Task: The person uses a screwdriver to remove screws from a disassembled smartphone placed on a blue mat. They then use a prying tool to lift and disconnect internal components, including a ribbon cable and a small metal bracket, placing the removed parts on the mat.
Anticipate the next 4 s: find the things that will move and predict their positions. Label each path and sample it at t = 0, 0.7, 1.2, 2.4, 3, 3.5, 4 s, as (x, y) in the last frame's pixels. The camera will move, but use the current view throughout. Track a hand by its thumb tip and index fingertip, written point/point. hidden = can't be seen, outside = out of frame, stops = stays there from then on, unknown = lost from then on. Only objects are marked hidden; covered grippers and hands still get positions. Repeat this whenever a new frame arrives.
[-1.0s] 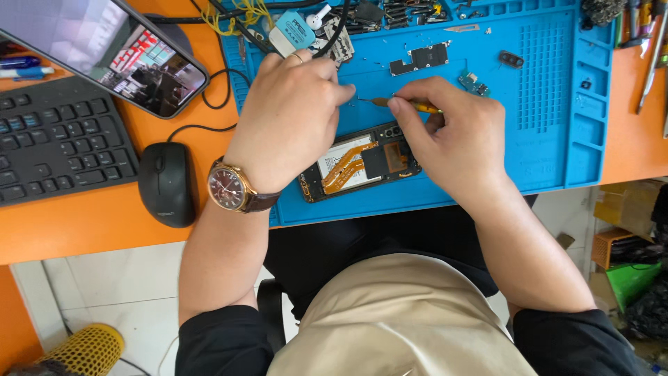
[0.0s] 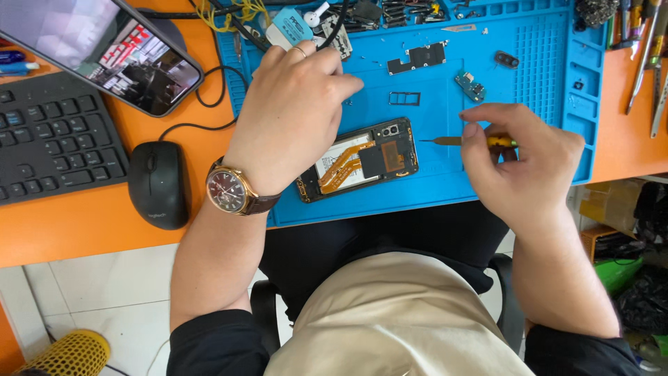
yellow-handled precision screwdriver: (491, 141) (454, 162) (451, 165) (451, 163) (455, 161) (454, 164) (496, 154)
left hand: (331, 87)/(343, 100) (335, 88)/(357, 85) (340, 84)/(343, 60) (347, 75)/(342, 48) (343, 98)/(341, 53) (341, 100)/(342, 53) (395, 140)/(412, 106)
right hand: (475, 123)/(468, 116) (442, 151)/(428, 141) (432, 164)/(429, 140) (435, 164)/(434, 137) (443, 163)/(441, 136) (446, 164)/(428, 138) (479, 152)/(472, 153)

